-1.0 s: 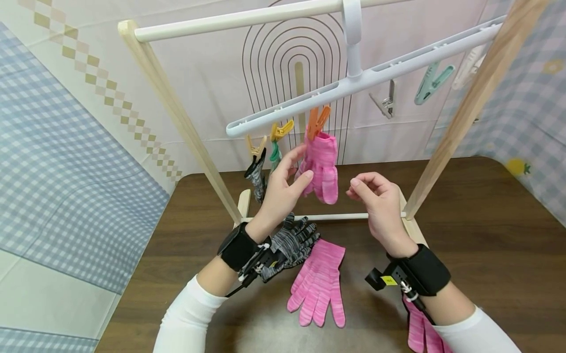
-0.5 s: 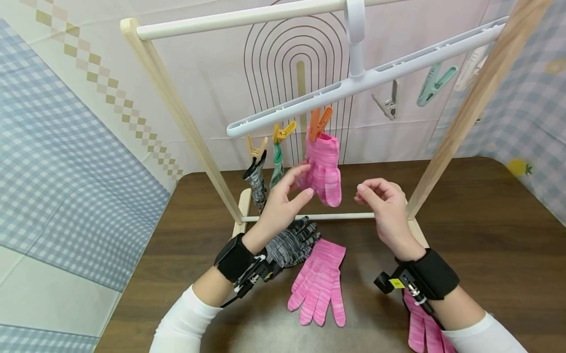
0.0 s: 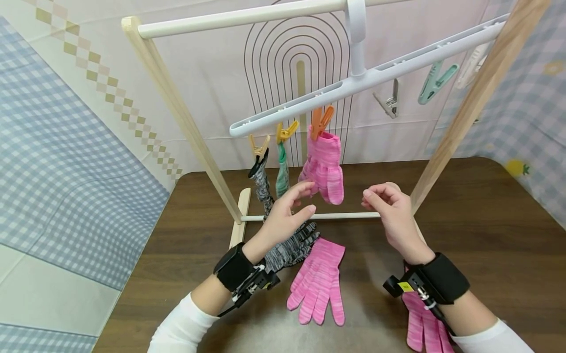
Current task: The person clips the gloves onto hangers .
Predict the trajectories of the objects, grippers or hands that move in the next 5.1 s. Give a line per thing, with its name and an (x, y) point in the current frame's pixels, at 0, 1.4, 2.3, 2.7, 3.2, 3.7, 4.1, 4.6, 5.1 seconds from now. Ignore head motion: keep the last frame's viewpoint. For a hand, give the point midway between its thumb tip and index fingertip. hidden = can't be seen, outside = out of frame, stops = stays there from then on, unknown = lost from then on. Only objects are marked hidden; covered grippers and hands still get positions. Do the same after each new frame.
gray and black striped glove: (291, 247) (291, 247) (291, 247) (291, 247) (291, 247) (296, 257) (297, 257) stops
left hand: (317, 195) (327, 230) (330, 238) stops
right hand: (366, 194) (381, 207) (382, 211) (380, 213) (379, 216) stops

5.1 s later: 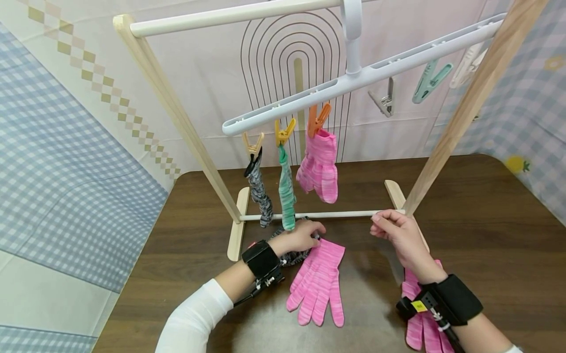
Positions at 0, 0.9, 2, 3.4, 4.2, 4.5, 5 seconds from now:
gray and black striped glove: (292, 256) (295, 256) (309, 255) (340, 241) (346, 243) (351, 244) (356, 253)
left hand: (324, 238) (322, 238) (329, 231) (343, 235) (349, 248) (348, 250) (345, 260)
right hand: (376, 218) (376, 219) (374, 221) (350, 247) (343, 259) (344, 251) (357, 232)

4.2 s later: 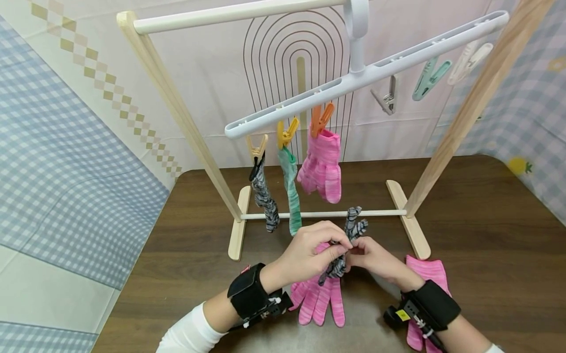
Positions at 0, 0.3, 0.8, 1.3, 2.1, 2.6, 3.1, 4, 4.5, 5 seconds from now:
gray and black striped glove: (348, 242) (352, 244) (357, 252) (357, 255) (356, 253) (351, 248) (349, 243) (346, 238) (347, 236) (351, 236)
left hand: (351, 247) (349, 249) (346, 259) (345, 259) (334, 224) (336, 229) (332, 231) (331, 228) (332, 224) (335, 224)
right hand: (344, 258) (345, 251) (358, 232) (363, 233) (367, 237) (364, 240) (364, 237) (376, 213) (388, 198) (395, 180)

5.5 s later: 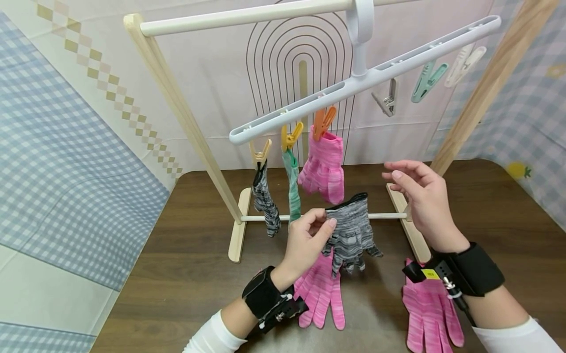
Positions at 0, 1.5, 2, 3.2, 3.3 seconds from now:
right hand: (394, 169) (397, 127) (396, 120) (386, 100) (385, 100)

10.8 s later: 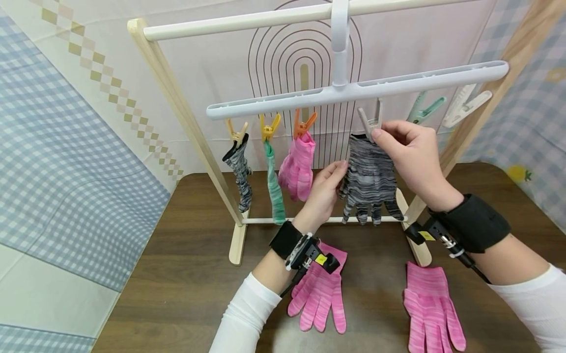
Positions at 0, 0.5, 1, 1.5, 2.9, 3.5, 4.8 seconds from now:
left hand: (350, 166) (347, 171) (340, 178) (338, 176) (335, 180) (334, 183) (329, 183)
right hand: (377, 132) (379, 139) (384, 140) (396, 135) (427, 119) (429, 111) (429, 110)

